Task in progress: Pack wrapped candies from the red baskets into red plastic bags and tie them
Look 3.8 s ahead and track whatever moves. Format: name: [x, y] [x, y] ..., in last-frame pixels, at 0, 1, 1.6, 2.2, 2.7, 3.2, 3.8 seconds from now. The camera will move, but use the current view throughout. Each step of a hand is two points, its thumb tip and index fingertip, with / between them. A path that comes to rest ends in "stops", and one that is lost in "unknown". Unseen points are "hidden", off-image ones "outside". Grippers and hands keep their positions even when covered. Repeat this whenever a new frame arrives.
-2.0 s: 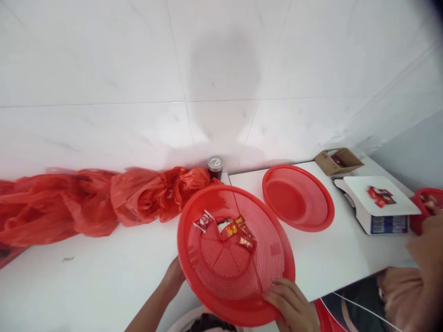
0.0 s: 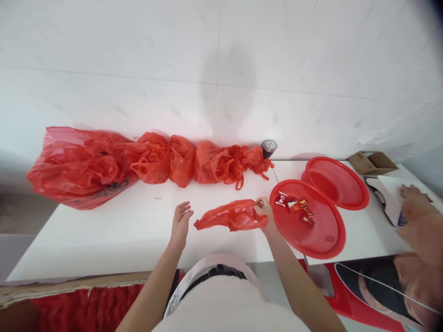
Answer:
small red plastic bag: [233, 217] [236, 222] [242, 224] [238, 222] [242, 218] stops
handful of wrapped candies: [296, 206] [296, 206] [296, 206] [296, 206] [272, 202] [270, 204] [268, 206]
left hand: [193, 210]/[192, 204] [212, 221]/[212, 216] [218, 224]/[224, 216] [214, 223]/[210, 215] [215, 215]/[216, 218] [221, 213]/[222, 216] [219, 216]/[221, 218]

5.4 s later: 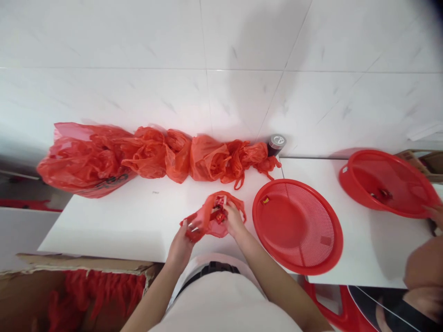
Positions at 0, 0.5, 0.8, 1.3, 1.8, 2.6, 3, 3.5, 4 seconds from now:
small red plastic bag: [215, 216] [205, 212] [204, 211] [198, 211] [181, 224] [174, 239] [180, 231] [178, 237] [149, 232]
handful of wrapped candies: hidden [209, 210] [208, 209] [194, 211] [162, 234] hidden hidden hidden hidden
left hand: [189, 219]/[197, 215] [189, 222]/[189, 219] [184, 226]/[184, 225] [166, 228]/[170, 224] [137, 227]/[144, 223] [182, 221]/[186, 236] [181, 236]/[190, 240] [182, 234]/[193, 225] [148, 227]/[153, 227]

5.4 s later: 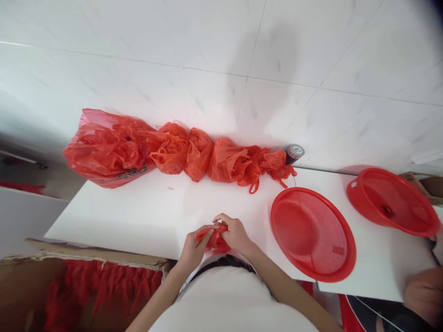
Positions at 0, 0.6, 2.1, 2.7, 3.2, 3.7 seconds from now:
small red plastic bag: [216, 239] [207, 229] [110, 219] stops
small red plastic bag: [275, 160] [275, 160] [275, 160] [278, 153] [229, 208] [236, 217]
left hand: [212, 229]/[218, 229] [199, 233]/[204, 230] unknown
right hand: [221, 230]/[214, 227] [228, 214]/[227, 200] [277, 185]/[274, 180] [282, 162]/[283, 155] [245, 210]/[237, 198] [264, 202]/[263, 203]

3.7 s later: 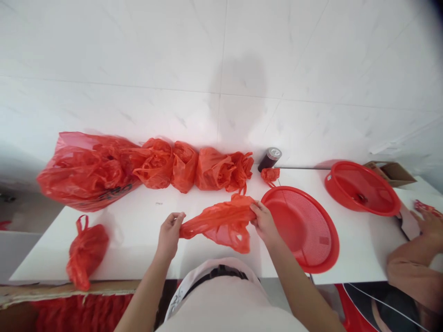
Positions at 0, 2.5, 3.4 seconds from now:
round red mesh basket: [363, 188] [315, 258] [282, 217]
small red plastic bag: [223, 222] [218, 227] [199, 237]
handful of wrapped candies: [360, 198] [309, 274] [297, 243]
left hand: [187, 213]/[187, 218] [207, 243]/[206, 233] [188, 225]/[189, 225]
right hand: [248, 204]/[248, 205] [307, 298]/[307, 291] [212, 246]/[212, 240]

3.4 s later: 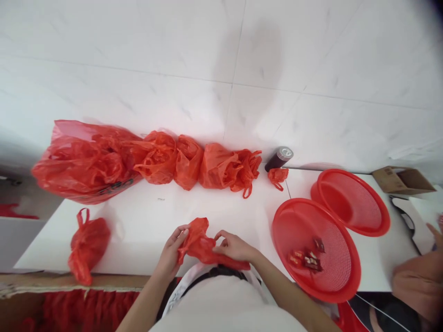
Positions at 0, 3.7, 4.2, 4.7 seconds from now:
small red plastic bag: [201, 243] [224, 234] [224, 235] [223, 239]
handful of wrapped candies: [307, 257] [218, 232] stops
left hand: [190, 232]/[191, 231] [201, 240]/[189, 219] [200, 239]/[197, 235] [192, 240]/[193, 240]

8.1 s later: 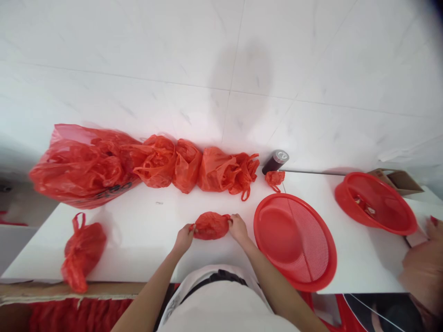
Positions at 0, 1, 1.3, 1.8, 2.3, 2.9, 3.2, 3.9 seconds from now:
round red mesh basket: [295, 242] [295, 242] [295, 242] [297, 238] [326, 213] stops
small red plastic bag: [211, 226] [206, 235] [212, 237] [134, 243] [107, 247] stops
small red plastic bag: [275, 178] [275, 178] [275, 178] [275, 178] [275, 178] [269, 191] [236, 243] [224, 229]
left hand: [196, 226]/[197, 233] [177, 235]/[180, 235] [201, 237]/[204, 229] [129, 250]/[126, 250] [174, 242]/[168, 234] [194, 227]/[191, 223] [235, 236]/[234, 229] [198, 240]/[198, 224]
right hand: [229, 222]/[227, 223] [229, 216]/[229, 218] [233, 213]/[230, 212] [267, 249]/[261, 232] [276, 196]/[274, 189] [268, 197]/[265, 197] [243, 225]/[242, 223] [260, 224]/[257, 218]

